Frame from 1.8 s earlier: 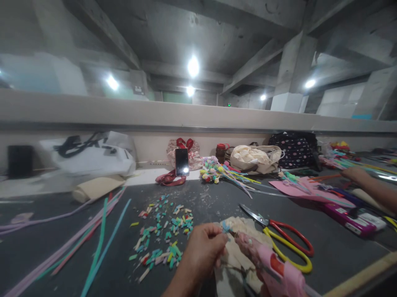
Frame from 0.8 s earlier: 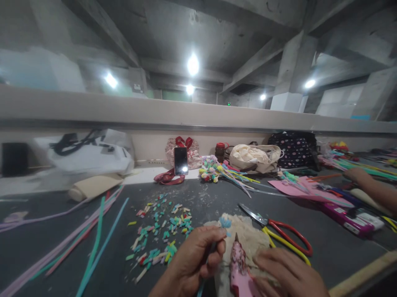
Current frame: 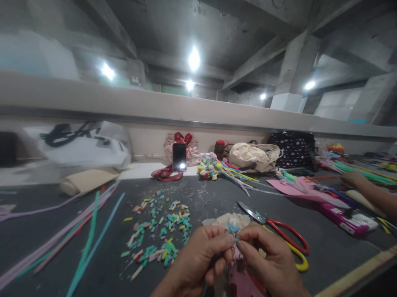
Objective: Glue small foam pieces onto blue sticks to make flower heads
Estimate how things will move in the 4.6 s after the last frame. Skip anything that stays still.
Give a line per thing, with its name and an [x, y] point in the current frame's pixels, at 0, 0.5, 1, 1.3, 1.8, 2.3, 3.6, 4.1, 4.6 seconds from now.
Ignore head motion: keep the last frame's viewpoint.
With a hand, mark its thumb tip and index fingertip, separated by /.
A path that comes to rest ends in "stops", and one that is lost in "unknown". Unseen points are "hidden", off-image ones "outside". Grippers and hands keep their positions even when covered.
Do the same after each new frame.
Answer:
blue stick with flower head: [232, 230] [234, 234] [237, 246] [238, 249] [238, 250] [237, 250] [235, 238] [234, 237] [229, 228]
left hand: [235, 237]/[232, 258] [238, 243]/[233, 264] [234, 256]/[235, 275] [234, 259]/[235, 277] [235, 260]/[237, 277] [234, 260]/[236, 277] [234, 243]/[228, 265] [235, 240]/[229, 260] [229, 232]/[233, 248]
right hand: [240, 246]/[239, 251] [252, 248]/[250, 256] [251, 245]/[249, 251] [248, 246]/[248, 253] [248, 249]/[251, 258] [246, 249]/[252, 260] [246, 256]/[232, 228] [245, 256]/[232, 227] [252, 252]/[240, 216]

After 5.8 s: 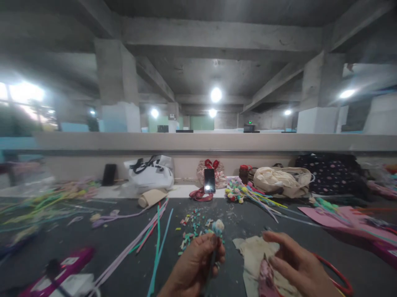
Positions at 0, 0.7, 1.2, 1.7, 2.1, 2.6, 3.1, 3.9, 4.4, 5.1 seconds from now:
blue stick with flower head: [217, 233] [199, 251] [195, 266] [193, 265] [186, 235] [190, 233] [190, 232] [192, 231] [194, 231] [198, 232]
left hand: [219, 237]/[219, 246] [201, 235]/[204, 240] [199, 239]/[202, 245] [199, 236]/[201, 239] [191, 215]/[194, 216] [193, 219]/[195, 220] [194, 220]/[196, 221] [196, 222]/[198, 224] [197, 223]/[199, 226] [199, 224]/[202, 228]

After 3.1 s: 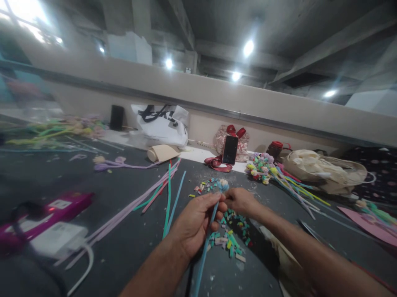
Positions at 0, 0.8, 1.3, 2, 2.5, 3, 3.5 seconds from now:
blue stick with flower head: [215, 211] [217, 210] [219, 211] [225, 214] [227, 214] stops
small blue foam piece: hidden [230, 199] [235, 205] [233, 206] [233, 203] [232, 202] [234, 209]
left hand: [221, 197]/[225, 199] [224, 200]/[226, 203] [224, 202]/[227, 206] [228, 205]/[231, 210] [231, 208]/[232, 213] [232, 208]/[233, 218] [236, 209]/[236, 226]
right hand: [226, 203]/[227, 206] [238, 203]/[232, 201] [236, 213]/[237, 216] [236, 207]/[236, 213] [237, 210]/[235, 206] [234, 209]/[234, 207] [237, 212]/[238, 218]

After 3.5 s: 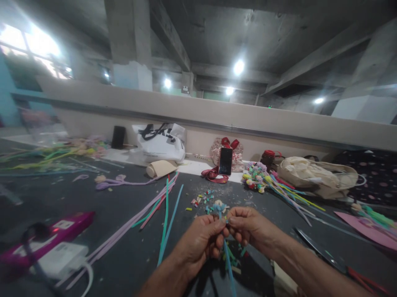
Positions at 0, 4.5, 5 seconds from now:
blue stick with flower head: [221, 224] [240, 225] [239, 227]
small blue foam piece: [225, 219] hidden [248, 234]
left hand: [227, 219]/[228, 235] [248, 231]/[251, 255] [246, 230]/[248, 250]

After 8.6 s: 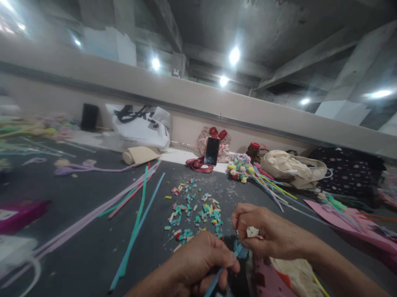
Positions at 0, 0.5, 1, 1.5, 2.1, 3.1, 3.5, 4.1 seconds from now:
blue stick with flower head: [238, 252] [238, 251] [238, 251] [234, 233] [234, 229] [223, 221] [237, 270] outside
left hand: [234, 263]/[241, 274] [233, 261]/[241, 273] [233, 261]/[241, 272] [233, 238]/[234, 251] [236, 239]/[231, 253] [224, 222]/[226, 230] outside outside
right hand: [248, 242]/[245, 248] [249, 242]/[246, 247] [249, 242]/[245, 246] [258, 216]/[250, 215] [252, 238]/[238, 226] unknown

